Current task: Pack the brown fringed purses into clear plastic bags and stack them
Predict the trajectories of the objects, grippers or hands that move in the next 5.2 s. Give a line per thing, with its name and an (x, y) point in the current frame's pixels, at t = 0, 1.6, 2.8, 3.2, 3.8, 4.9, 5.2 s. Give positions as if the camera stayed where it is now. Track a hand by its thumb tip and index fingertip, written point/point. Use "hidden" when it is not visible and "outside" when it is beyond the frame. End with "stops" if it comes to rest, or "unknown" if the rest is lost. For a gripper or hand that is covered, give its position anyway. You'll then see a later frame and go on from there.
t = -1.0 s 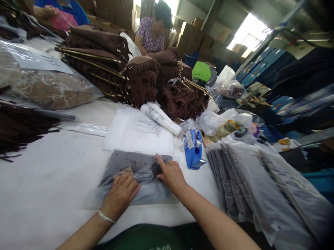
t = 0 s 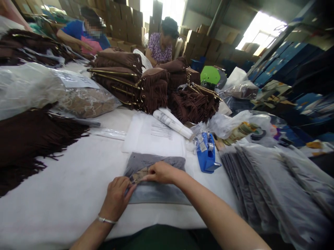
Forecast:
brown purse packed in plastic bag: (156, 178) (261, 152) hidden hidden hidden hidden hidden
brown fringed purse: (31, 142) hidden outside (9, 159) (64, 168) (152, 186) (152, 188)
right hand: (144, 181)/(151, 180) (305, 165)/(295, 161) unknown

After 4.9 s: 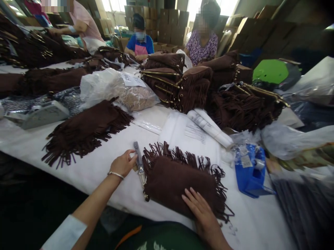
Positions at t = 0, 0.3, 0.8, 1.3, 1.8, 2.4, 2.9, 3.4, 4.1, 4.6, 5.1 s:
left hand: (137, 159)/(134, 157) (142, 151)/(140, 152) (126, 180)/(131, 177) (136, 186)/(141, 184) (147, 186)/(151, 184) (157, 188)/(163, 194) (139, 161)/(149, 157) (121, 188)/(124, 183) (151, 215)/(150, 214) (165, 214)/(164, 213) (156, 213)/(158, 216)
right hand: (201, 213)/(183, 197) (201, 212)/(185, 197) (200, 204)/(189, 188) (198, 195)/(189, 182) (198, 199)/(187, 186) (192, 201)/(186, 187) (161, 178)/(155, 169) (156, 181)/(153, 170) (168, 196)/(159, 183) (162, 210)/(159, 189) (160, 217)/(156, 193)

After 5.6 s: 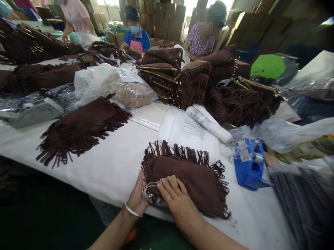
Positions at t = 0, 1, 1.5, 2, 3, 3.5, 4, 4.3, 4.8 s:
brown fringed purse: (185, 182) (189, 183) (191, 181) (189, 188) (181, 182) (184, 172) (183, 175) (188, 185) (187, 186)
left hand: (144, 171)/(160, 172) (191, 206)/(204, 193) (198, 203)/(222, 200) (208, 221)/(221, 218) (170, 151)/(174, 157) (188, 146)/(192, 151) (187, 204)/(196, 197) (179, 173)/(187, 171) (180, 167)/(183, 174)
right hand: (168, 198)/(158, 183) (222, 229)/(207, 220) (221, 201)/(206, 190) (220, 185)/(215, 172) (215, 155)/(208, 165) (205, 148)/(195, 151) (221, 187)/(206, 188) (200, 159)/(193, 156) (201, 202)/(194, 184)

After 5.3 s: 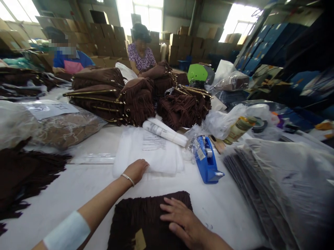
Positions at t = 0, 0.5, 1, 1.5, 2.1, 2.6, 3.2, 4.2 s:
brown fringed purse: (151, 222) (154, 223) (154, 223) (154, 223) (154, 223) (154, 223) (154, 223) (150, 236)
clear plastic bag: (149, 150) (149, 152) (149, 153) (150, 152) (149, 154) (147, 162) (146, 162) (146, 172)
left hand: (148, 166)/(149, 169) (152, 173)/(152, 170) (151, 172)/(153, 173) (156, 170)/(150, 173) (153, 158)/(153, 156) (134, 168)/(129, 161) (157, 178)/(151, 161) (126, 195)/(129, 190)
right hand: (171, 231)/(161, 221) (167, 161)/(164, 168) (171, 163)/(165, 171) (157, 167)/(158, 174) (160, 156)/(157, 153) (180, 162)/(172, 153) (178, 164)/(172, 153) (188, 186)/(180, 184)

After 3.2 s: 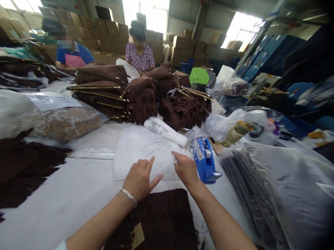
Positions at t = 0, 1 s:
brown fringed purse: (154, 221) (149, 229)
clear plastic bag: (149, 158) (148, 168)
left hand: (158, 174)/(153, 158) (127, 190)/(130, 186)
right hand: (179, 162)/(173, 152) (187, 184)/(179, 181)

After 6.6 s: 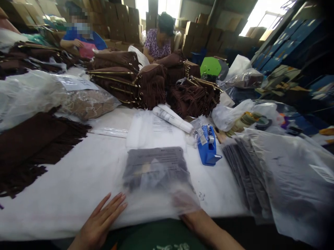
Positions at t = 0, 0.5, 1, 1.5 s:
clear plastic bag: (156, 181) (154, 179) (151, 177) (149, 176)
left hand: (108, 218)/(127, 208) (116, 217)/(127, 207) (113, 188)/(115, 186) (157, 180)/(154, 181)
right hand: (179, 216)/(171, 202) (192, 215)/(180, 195) (184, 179)/(183, 184) (183, 175)/(186, 185)

